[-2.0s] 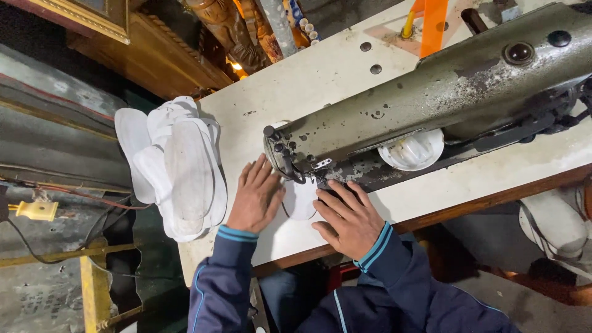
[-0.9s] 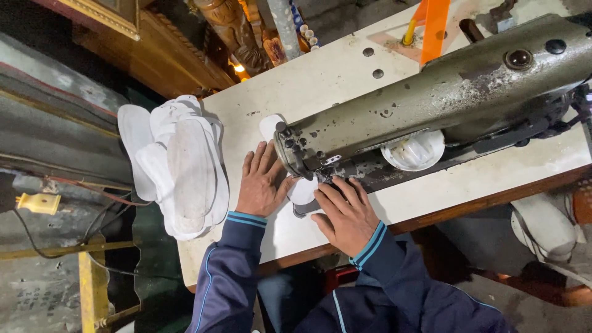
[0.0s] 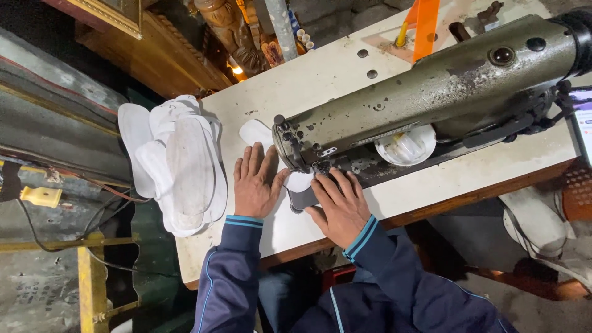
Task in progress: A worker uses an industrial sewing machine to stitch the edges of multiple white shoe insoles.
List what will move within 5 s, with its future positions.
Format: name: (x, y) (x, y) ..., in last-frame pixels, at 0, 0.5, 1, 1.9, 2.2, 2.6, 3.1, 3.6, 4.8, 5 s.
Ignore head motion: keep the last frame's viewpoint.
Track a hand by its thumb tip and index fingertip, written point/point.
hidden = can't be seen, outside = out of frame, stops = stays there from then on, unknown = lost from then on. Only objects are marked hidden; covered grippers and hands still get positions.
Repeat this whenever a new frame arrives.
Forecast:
white shoe insole: (275, 155) (267, 165) (270, 183) (289, 205) (300, 216) (302, 213) (308, 205) (309, 200) (309, 190) (309, 188)
left hand: (289, 171)/(274, 148) (282, 189)/(267, 168) (283, 206)/(267, 188) (299, 242)/(285, 228) (321, 264)/(302, 240) (319, 261)/(304, 238) (326, 254)/(309, 230) (329, 244)/(312, 224) (333, 223)/(315, 207) (330, 219)/(314, 205)
right hand: (306, 210)/(314, 184) (308, 207)/(314, 185) (309, 207)/(315, 186) (313, 207)/(316, 183) (316, 205)/(317, 183) (316, 204)/(317, 182) (321, 202)/(318, 182) (325, 201)/(318, 183) (328, 199)/(322, 182) (328, 198)/(322, 182)

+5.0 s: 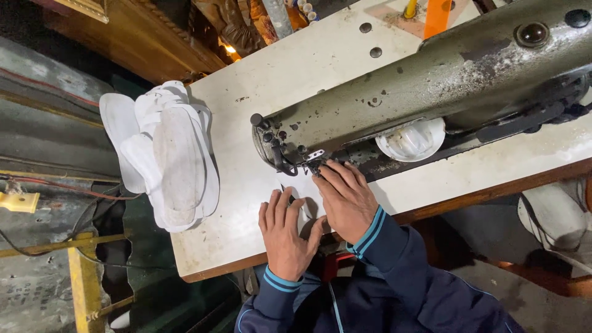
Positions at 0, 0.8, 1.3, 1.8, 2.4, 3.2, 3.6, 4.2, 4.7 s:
white shoe insole: (300, 185) (299, 182) (298, 178) (294, 165) (291, 161) (259, 168) (262, 192) (296, 204) (299, 210)
left hand: (322, 219)/(305, 203) (313, 207)/(295, 188) (309, 201)/(289, 178) (301, 195)/(282, 166) (296, 188)/(278, 157) (300, 202)/(279, 181) (309, 216)/(285, 194) (323, 239)/(305, 214) (307, 259)/(297, 239)
right hand: (321, 195)/(315, 177) (322, 193)/(317, 180) (320, 194)/(317, 180) (317, 196)/(315, 181) (316, 197)/(312, 181) (312, 202)/(311, 180) (311, 204)/(312, 181) (317, 200)/(311, 180) (320, 197)/(312, 178)

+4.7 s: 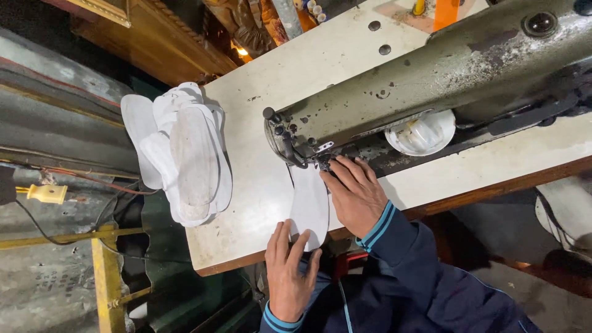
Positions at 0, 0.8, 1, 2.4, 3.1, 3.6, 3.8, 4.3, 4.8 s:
white shoe insole: (310, 203) (312, 195) (312, 194) (307, 182) (307, 180) (307, 177) (306, 175) (304, 170) (298, 161)
left hand: (318, 252)/(308, 231) (316, 241)/(308, 225) (318, 238)/(309, 224) (311, 219)/(302, 203) (313, 210)/(302, 195) (315, 204)/(302, 187) (316, 203)/(299, 176) (312, 198)/(294, 165) (311, 191)/(294, 152)

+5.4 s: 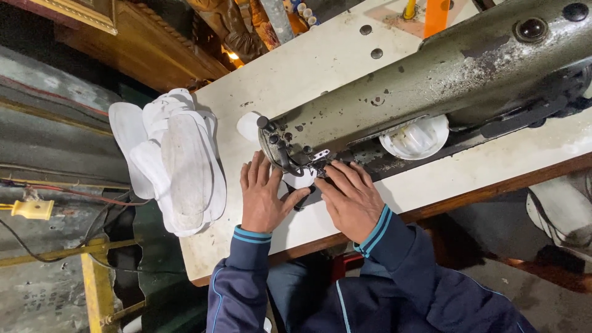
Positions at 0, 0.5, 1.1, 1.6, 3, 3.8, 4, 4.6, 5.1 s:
white shoe insole: (278, 155) (263, 158) (264, 184) (278, 202) (303, 207) (305, 197) (304, 196) (305, 189) (303, 188)
stack of white insoles: (179, 163) (179, 163) (179, 163) (179, 163) (180, 161) (188, 160) (191, 158) stops
left hand: (309, 192)/(285, 159) (304, 191)/(284, 170) (305, 207)/(283, 187) (317, 227)/(299, 211) (193, 175)/(150, 166) (192, 164)/(145, 163) (196, 164)/(155, 166) stops

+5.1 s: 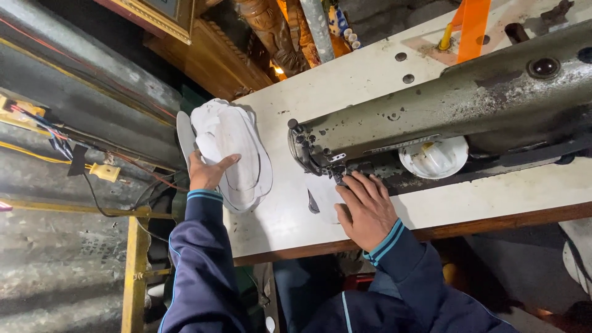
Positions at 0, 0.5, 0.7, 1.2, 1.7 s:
stack of white insoles: (233, 155) (237, 157) (240, 161) (273, 188) (263, 241)
left hand: (233, 155)/(200, 153) (238, 155)/(201, 150) (243, 165)/(205, 143) (278, 193)/(236, 167) (254, 246)/(231, 222)

